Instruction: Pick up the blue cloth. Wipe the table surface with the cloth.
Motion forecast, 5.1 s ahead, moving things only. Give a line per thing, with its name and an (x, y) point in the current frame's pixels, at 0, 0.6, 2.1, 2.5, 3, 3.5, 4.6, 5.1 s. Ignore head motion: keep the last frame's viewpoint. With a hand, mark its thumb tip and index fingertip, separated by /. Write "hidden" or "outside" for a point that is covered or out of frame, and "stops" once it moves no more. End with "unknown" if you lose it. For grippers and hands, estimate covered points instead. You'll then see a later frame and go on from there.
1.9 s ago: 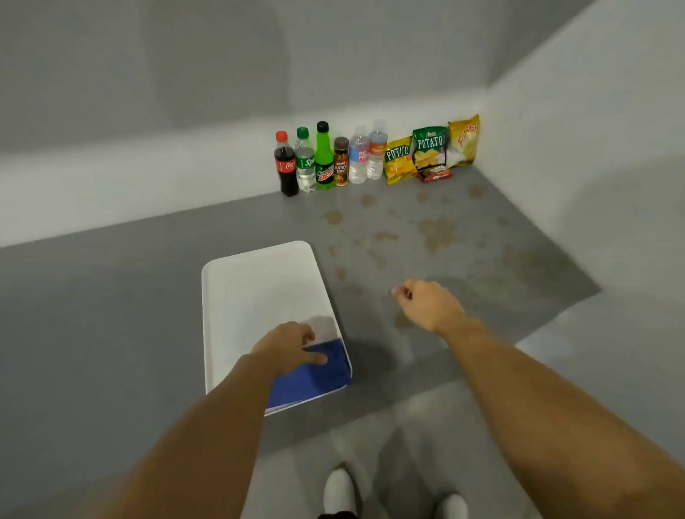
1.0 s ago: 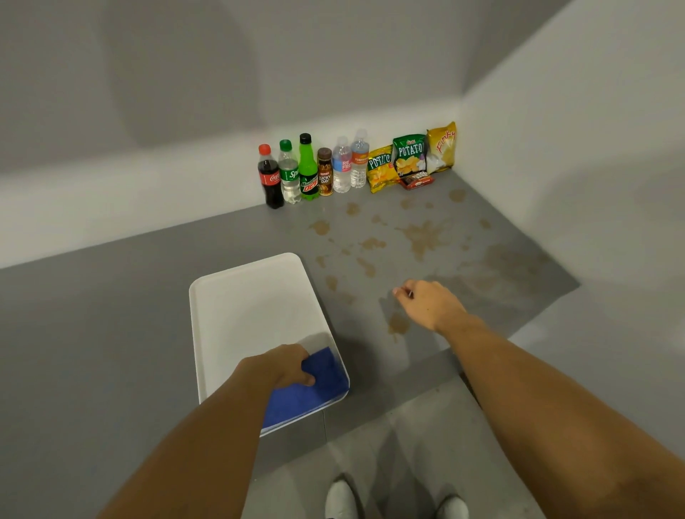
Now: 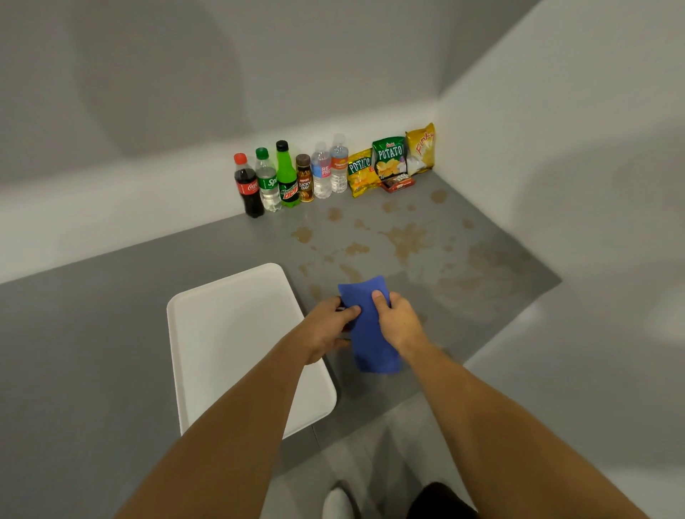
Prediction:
blue cloth: (370, 325) (365, 326) (326, 287) (336, 299) (325, 267) (356, 285) (370, 317) (387, 297)
left hand: (357, 305)/(361, 302) (322, 298)/(325, 307) (296, 277)/(290, 280) (287, 270)/(282, 274) (282, 266)/(276, 270) (295, 258)/(292, 265) (336, 267)/(333, 276) (345, 275)/(342, 281)
right hand: (376, 291)/(376, 311) (359, 297)/(367, 310) (312, 286)/(311, 266) (321, 299)/(322, 279) (312, 267)/(311, 249) (341, 283)/(347, 263) (352, 314)/(358, 292) (372, 293)/(375, 273)

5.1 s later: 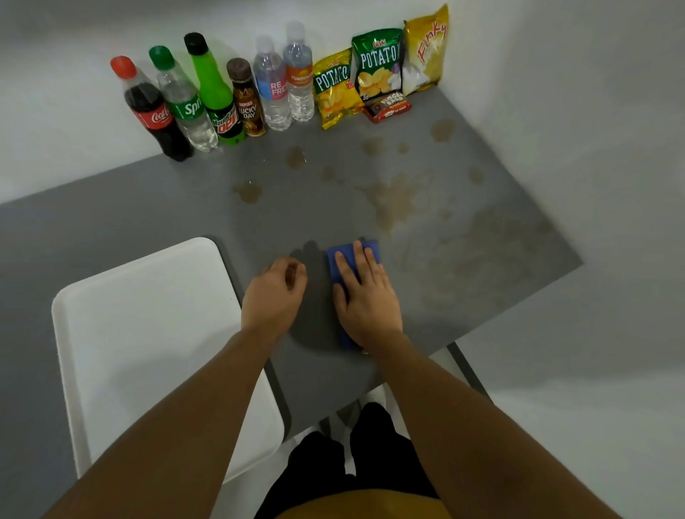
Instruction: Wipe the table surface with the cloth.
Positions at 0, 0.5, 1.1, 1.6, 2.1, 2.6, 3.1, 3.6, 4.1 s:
blue cloth: (358, 291) (374, 332) (417, 279) (433, 309) (434, 266) (451, 296) (476, 252) (460, 277) (511, 250)
left hand: (300, 265)/(297, 269) (312, 272)/(308, 283) (330, 251)/(324, 266) (352, 249)/(346, 260) (376, 256)/(368, 262) (394, 271)/(383, 248) stops
right hand: (338, 285)/(344, 253) (353, 322)/(369, 291) (396, 270)/(403, 240) (411, 298)/(425, 269) (415, 259)/(421, 229) (428, 285)/(442, 255) (458, 242)/(468, 216) (438, 265)/(452, 239) (496, 236)/(513, 215)

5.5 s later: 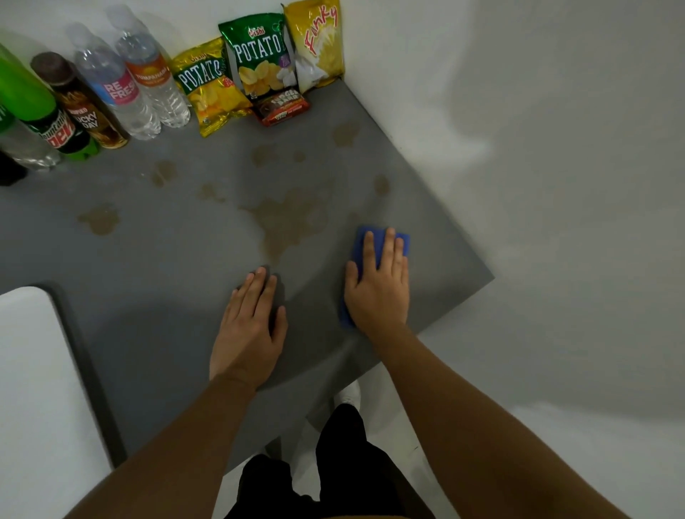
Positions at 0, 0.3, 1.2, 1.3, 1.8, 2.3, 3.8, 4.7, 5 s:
blue cloth: (377, 276) (372, 238) (287, 324) (281, 327) (283, 326) (213, 291) (268, 245) (299, 235) (291, 259)
left hand: (278, 308)/(267, 278) (278, 309)/(267, 279) (251, 309)/(248, 290) (255, 310)/(250, 289) (306, 316)/(277, 282) (237, 278)/(210, 248) (292, 239)/(273, 206) (321, 228)/(306, 197) (311, 253)/(296, 221)
right hand: (353, 265)/(373, 238) (351, 227)/(364, 200) (263, 318)/(268, 279) (272, 311)/(273, 276) (347, 274)/(363, 243) (346, 271)/(363, 241) (360, 243)/(368, 236) (374, 225)/(383, 230) (369, 226)/(377, 228)

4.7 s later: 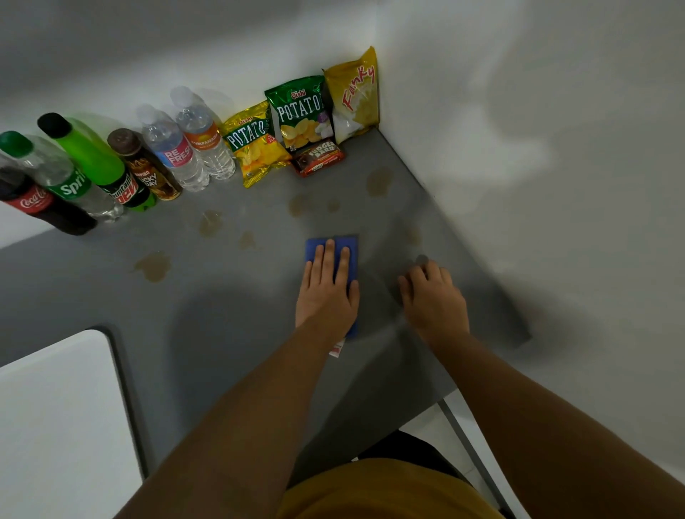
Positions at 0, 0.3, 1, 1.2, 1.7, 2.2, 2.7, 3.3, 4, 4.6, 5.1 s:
blue cloth: (331, 286) (322, 310) (346, 273) (351, 288) (300, 329) (219, 362) (176, 315) (199, 356) (157, 287) (153, 312) (178, 279)
left hand: (352, 280)/(338, 249) (342, 305)/(328, 272) (367, 267)/(355, 236) (371, 284)/(361, 251) (322, 320)/(309, 286) (241, 349)/(220, 318) (192, 297)/(167, 270) (222, 341)/(199, 312) (176, 273)/(155, 246) (172, 295)/(149, 268) (194, 263)/(178, 237)
right hand: (404, 280)/(413, 283) (399, 280)/(407, 281) (414, 282)/(422, 287) (407, 281)/(417, 286) (362, 291)/(370, 292) (314, 290)/(323, 290) (294, 278)/(304, 279) (281, 284)/(293, 282) (289, 279)/(300, 277) (264, 266)/(277, 274) (279, 265)/(294, 276)

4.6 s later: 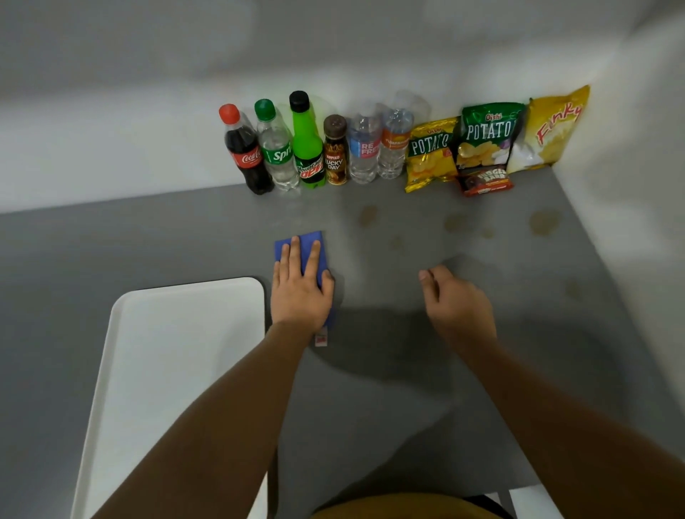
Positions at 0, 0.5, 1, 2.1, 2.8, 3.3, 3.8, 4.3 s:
blue cloth: (304, 280) (329, 258) (308, 272) (354, 277) (303, 240) (362, 271) (352, 244) (407, 268)
left hand: (324, 271)/(311, 241) (350, 248)/(340, 220) (329, 265)/(317, 236) (377, 271)/(365, 241) (323, 230)/(310, 203) (383, 266)/(377, 235) (373, 235)/(365, 206) (430, 261)/(425, 232)
right hand: (426, 273)/(431, 284) (439, 276)/(446, 292) (436, 280)/(442, 291) (450, 284)/(455, 295) (447, 278)/(453, 294) (447, 282)/(451, 292) (463, 288)/(472, 305) (447, 296)/(454, 312)

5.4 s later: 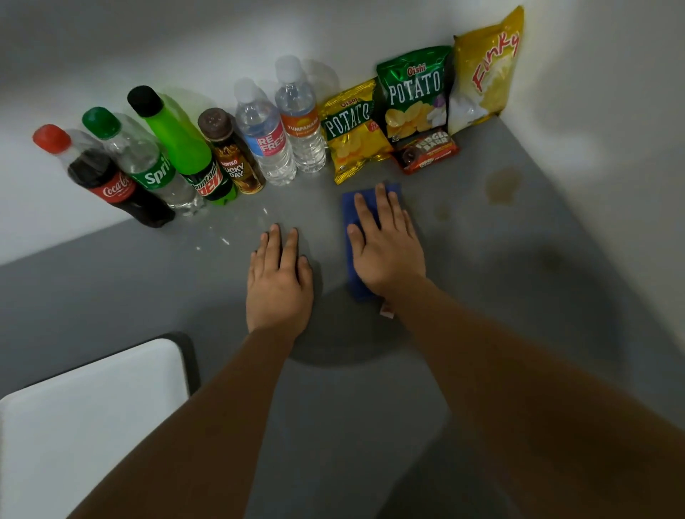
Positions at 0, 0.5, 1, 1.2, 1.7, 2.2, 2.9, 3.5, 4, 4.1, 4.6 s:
blue cloth: (377, 241) (383, 257) (380, 214) (383, 212) (393, 259) (425, 236) (435, 243) (459, 274) (497, 216) (503, 227) (474, 207)
left hand: (298, 258)/(287, 231) (298, 258)/(287, 230) (298, 258)/(287, 230) (298, 258)/(287, 229) (298, 258)/(287, 229) (298, 259)/(287, 229) (354, 246)/(347, 217) (386, 248)/(376, 220) stops
right hand: (355, 227)/(364, 195) (354, 248)/(370, 213) (355, 210)/(354, 179) (359, 208)/(359, 177) (364, 253)/(367, 218) (399, 228)/(403, 196) (408, 230)/(417, 198) (433, 255)/(450, 223) (480, 196)/(500, 170) (485, 208)/(509, 181) (455, 188)/(476, 160)

